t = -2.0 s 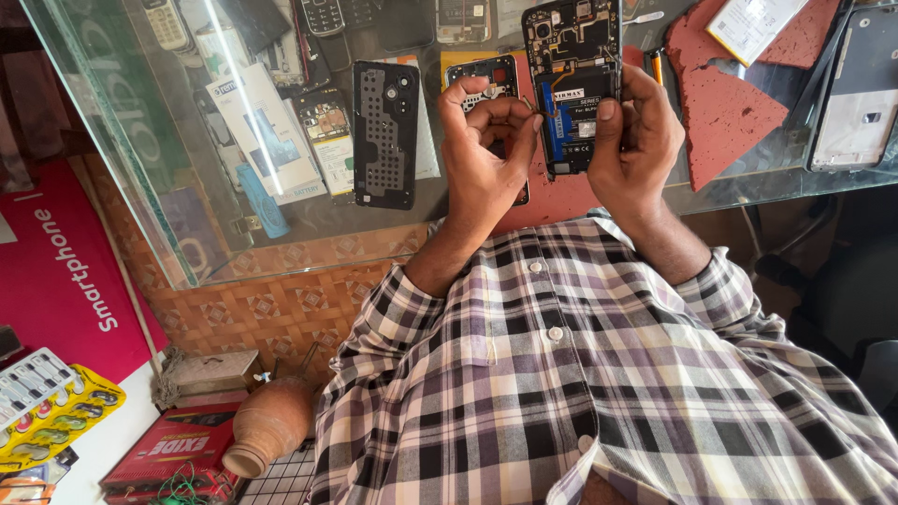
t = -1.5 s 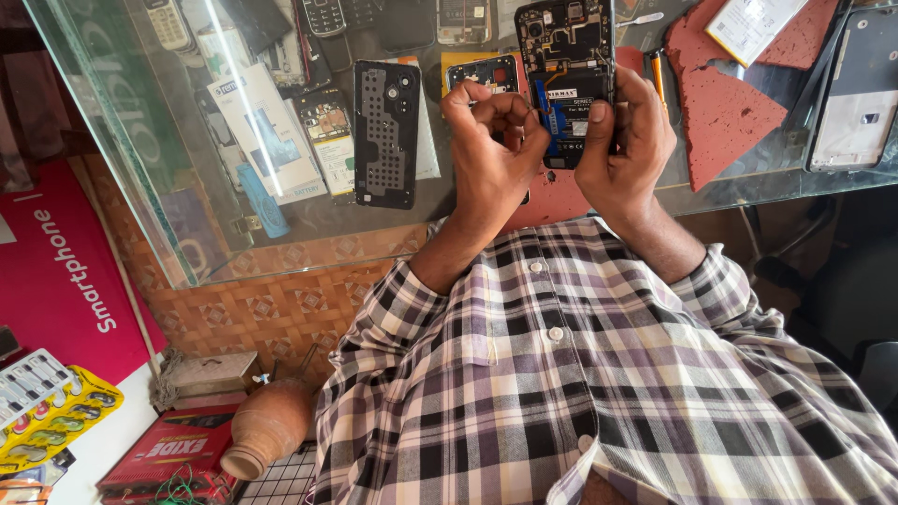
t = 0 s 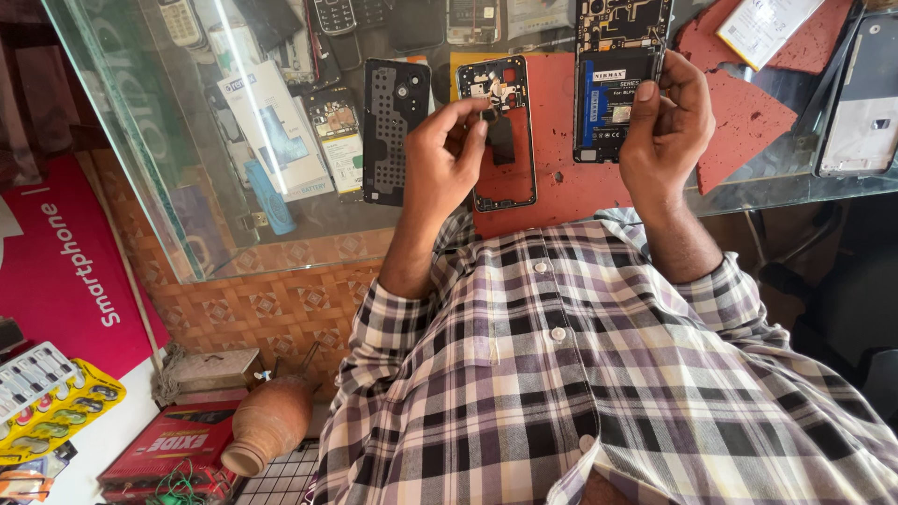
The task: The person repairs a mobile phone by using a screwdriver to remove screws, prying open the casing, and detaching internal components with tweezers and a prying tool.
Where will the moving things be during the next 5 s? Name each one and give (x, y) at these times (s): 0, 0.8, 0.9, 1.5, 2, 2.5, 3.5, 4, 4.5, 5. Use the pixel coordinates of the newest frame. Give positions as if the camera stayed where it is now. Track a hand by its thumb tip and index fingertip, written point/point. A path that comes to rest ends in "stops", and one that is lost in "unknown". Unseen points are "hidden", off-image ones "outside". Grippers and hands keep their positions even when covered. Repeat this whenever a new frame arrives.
opened smartphone with blue-labelled battery: (619, 79) (606, 82) (606, 80) (579, 90) (549, 122) (552, 121) (551, 122) (564, 121) stops
phone midframe with orange edge: (497, 132) (500, 137) (500, 136) (492, 106) stops
phone motherboard: (623, 20) (609, 23) (609, 21) (578, 27) (552, 73) (560, 75) (559, 75) (573, 83) stops
left hand: (483, 123)/(486, 103) (483, 102)/(481, 94) (485, 105)/(480, 86) (522, 118)/(523, 80) (547, 137)/(553, 105) (554, 140)/(554, 103) (554, 141)/(551, 106) (565, 147)/(565, 114) (559, 143)/(555, 114) (562, 147)/(557, 114)
right hand: (650, 82)/(657, 56) (642, 88)/(648, 60) (641, 88)/(646, 60) (616, 95)/(608, 73) (586, 112)/(590, 102) (580, 110)/(585, 105) (576, 113)/(578, 106) (584, 120)/(597, 113) (565, 119)/(567, 110) (564, 126)/(583, 118)

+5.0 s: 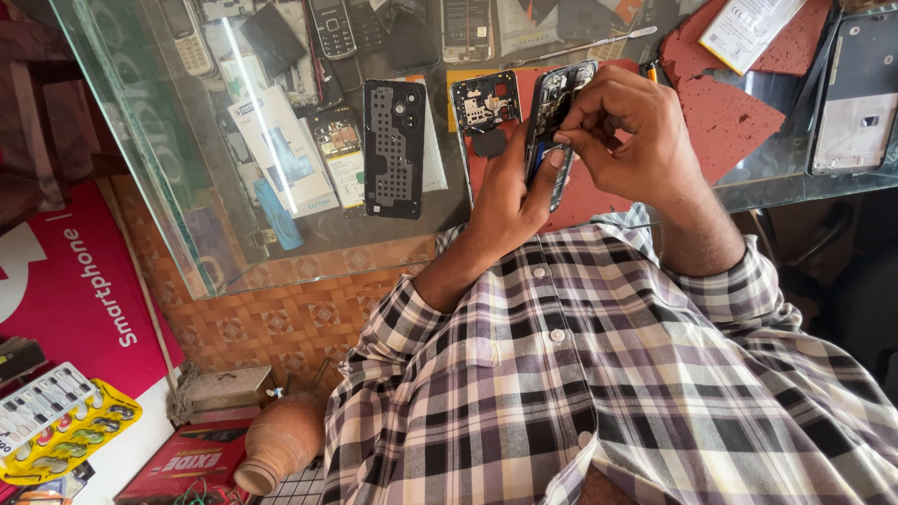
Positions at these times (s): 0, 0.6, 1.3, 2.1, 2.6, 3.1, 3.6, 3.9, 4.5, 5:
opened smartphone with blue-labelled battery: (557, 132) (547, 154) (533, 156) (538, 153) (549, 170) (559, 190) (560, 188) (560, 210) (561, 205) (559, 201)
black tweezers: hidden hidden (808, 51) (727, 106) (746, 94) (774, 173) (770, 187) (776, 169) (757, 189) (753, 197)
phone motherboard: (561, 93) (548, 102) (535, 105) (537, 95) (554, 116) (568, 138) (567, 134) (576, 145) (573, 143) (567, 141)
left hand: (560, 154)/(554, 123) (515, 127)/(549, 127) (516, 132)/(551, 117) (503, 136)/(520, 77) (512, 152)/(498, 73) (550, 180)/(513, 91) (553, 177)/(509, 89) (545, 185)/(549, 85) (546, 180)/(535, 79) (551, 177)/(514, 85)
right hand: (561, 134)/(578, 126) (621, 117)/(634, 118) (786, 87)/(813, 72) (744, 88)/(736, 56) (718, 103)/(705, 79) (699, 151)/(717, 138) (690, 166)/(700, 155) (720, 169)/(738, 141) (677, 185)/(716, 162) (672, 178)/(710, 156)

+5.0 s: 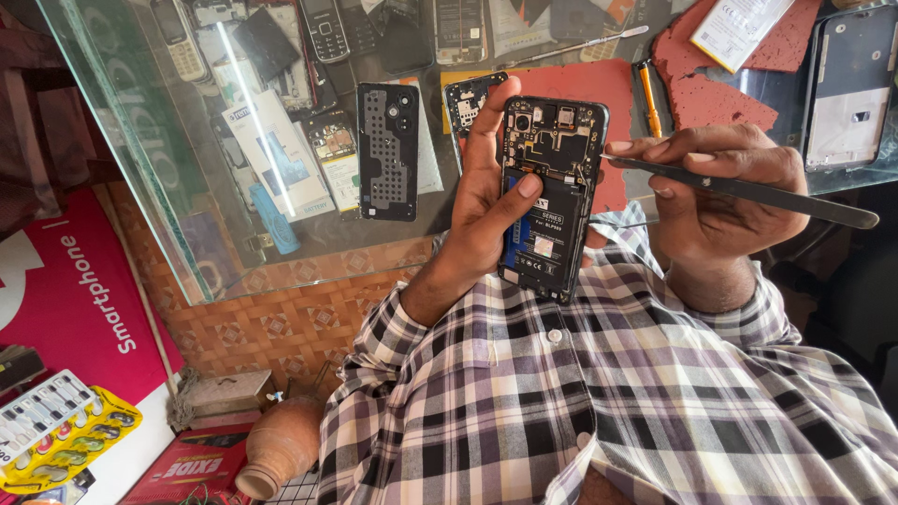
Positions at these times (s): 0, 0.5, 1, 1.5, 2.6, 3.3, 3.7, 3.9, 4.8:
opened smartphone with blue-labelled battery: (550, 198) (553, 197) (554, 190) (536, 170) (557, 189) (586, 258) (580, 252) (571, 248) (511, 163)
black tweezers: (741, 189) (725, 159) (731, 135) (584, 187) (766, 115) (746, 177) (725, 200) (733, 228) (741, 68)
phone motherboard: (556, 137) (557, 138) (557, 138) (538, 117) (563, 141) (608, 221) (601, 212) (591, 206) (532, 123)
left hand: (541, 174)/(502, 83) (538, 180)/(505, 83) (546, 173)/(505, 97) (517, 153)/(501, 87) (544, 174)/(515, 91) (574, 255)/(577, 161) (570, 249)/(560, 159) (568, 243)/(555, 155) (515, 144)/(518, 100)
right hand: (661, 172)/(698, 150) (664, 160)/(698, 136) (673, 137)/(694, 136) (616, 189)/(585, 145) (733, 148)/(714, 113) (724, 174)/(756, 145) (680, 192)/(703, 170) (647, 214)/(679, 187) (713, 105)/(725, 99)

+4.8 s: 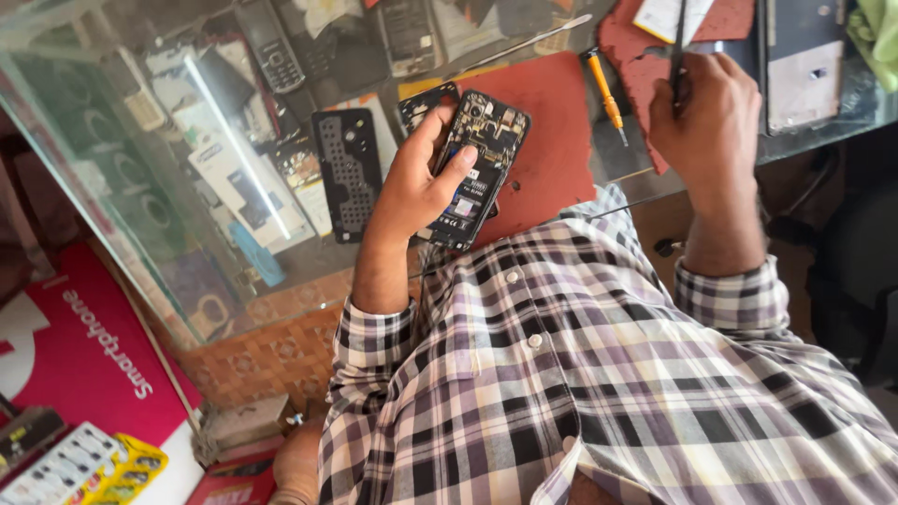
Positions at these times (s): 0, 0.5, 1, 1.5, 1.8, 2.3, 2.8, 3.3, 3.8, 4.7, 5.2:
opened smartphone with blue-labelled battery: (474, 171) (502, 185) (487, 190) (420, 191) (546, 141) (598, 123) (638, 103) (637, 113) (577, 123) (506, 160) (502, 157)
phone midframe with orange edge: (424, 112) (424, 112) (424, 112) (424, 112) (424, 168) (369, 154) (343, 172) stops
black tweezers: (679, 49) (647, 57) stops
phone motherboard: (488, 129) (523, 156) (502, 165) (414, 149) (537, 95) (599, 74) (651, 49) (648, 59) (574, 76) (506, 118) (504, 111)
left hand: (474, 152)/(472, 108) (504, 169)/(503, 118) (483, 175)/(473, 139) (410, 175)/(396, 150) (465, 172)/(395, 149) (408, 164)/(323, 152) (485, 160)/(481, 149) (504, 154)/(499, 154) (335, 177)/(325, 169) (538, 157)/(499, 123) (533, 150)/(502, 123)
right hand: (666, 84)/(677, 77) (767, 37)/(769, 31) (827, 27)/(814, 25) (491, 205)/(485, 172) (543, 140)/(541, 123) (598, 119)/(595, 101) (640, 97)/(640, 80) (638, 109)/(638, 93) (578, 125)/(579, 103) (834, 49)/(818, 47) outside

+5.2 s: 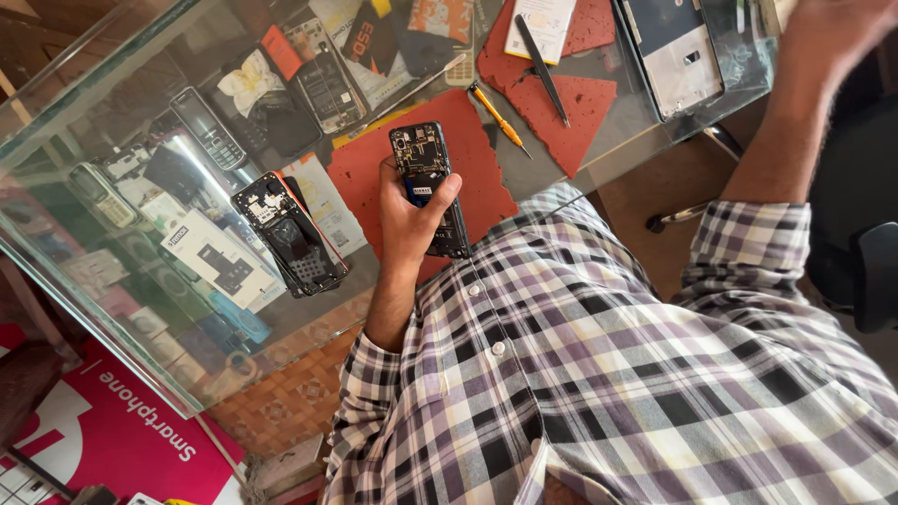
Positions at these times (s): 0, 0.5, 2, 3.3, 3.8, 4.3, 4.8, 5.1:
opened smartphone with blue-labelled battery: (429, 189) (429, 188) (423, 245) (466, 261) (475, 254) (471, 254) (480, 255) (480, 254)
silver perforated tweezers: hidden hidden (498, 156) (585, 93) (577, 120) (565, 135) (511, 103) (510, 108)
phone motherboard: (420, 147) (421, 146) (411, 198) (465, 218) (478, 210) (473, 209) (486, 211) (488, 213)
left hand: (455, 178)/(424, 157) (454, 175)/(423, 156) (423, 232)/(386, 186) (464, 267)/(427, 201) (474, 261)/(433, 192) (472, 259)/(429, 190) (480, 258)/(440, 184) (482, 258)/(437, 182)
right hand: outside (769, 71)/(770, 57) (479, 161)/(476, 143) (546, 105)/(561, 73) (541, 150)/(556, 113) (515, 162)/(534, 126) (514, 101)/(526, 84) (507, 114)/(510, 94)

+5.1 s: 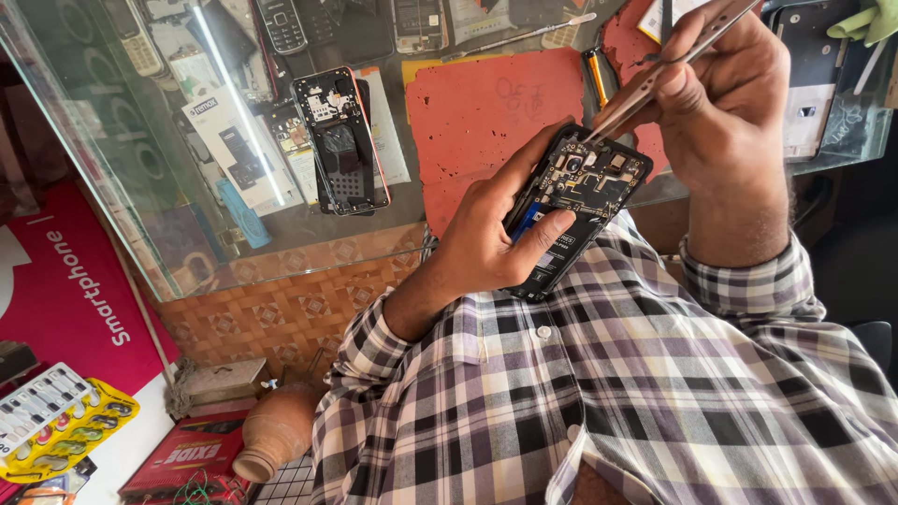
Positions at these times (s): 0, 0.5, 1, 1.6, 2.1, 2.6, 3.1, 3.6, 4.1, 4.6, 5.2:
opened smartphone with blue-labelled battery: (571, 213) (546, 197) (526, 175) (517, 169) (514, 178) (507, 151) (517, 160) (525, 165) stops
silver perforated tweezers: (669, 70) (705, 72) (650, 119) (594, 238) (745, 128) (704, 167) (652, 194) (672, 190) (667, 188) (663, 190) (659, 193)
phone motherboard: (598, 173) (557, 148) (562, 114) (550, 175) (544, 186) (531, 147) (538, 148) (551, 153) stops
left hand: (571, 217)/(556, 124) (531, 174)/(537, 157) (529, 165)/(518, 124) (525, 171)/(519, 158) (526, 180)/(519, 164) (508, 162)/(411, 105) (521, 172)/(510, 134) (532, 178)/(510, 127) stops
right hand: (667, 75)/(673, 56) (718, 50)/(698, 46) (592, 131)/(611, 133) (586, 178)/(592, 175) (769, 130)/(749, 106) (650, 158)/(684, 136) (593, 170)/(619, 153) (592, 174)/(644, 153) (591, 175)/(645, 151) (588, 171)/(647, 152) (588, 171)/(622, 161)

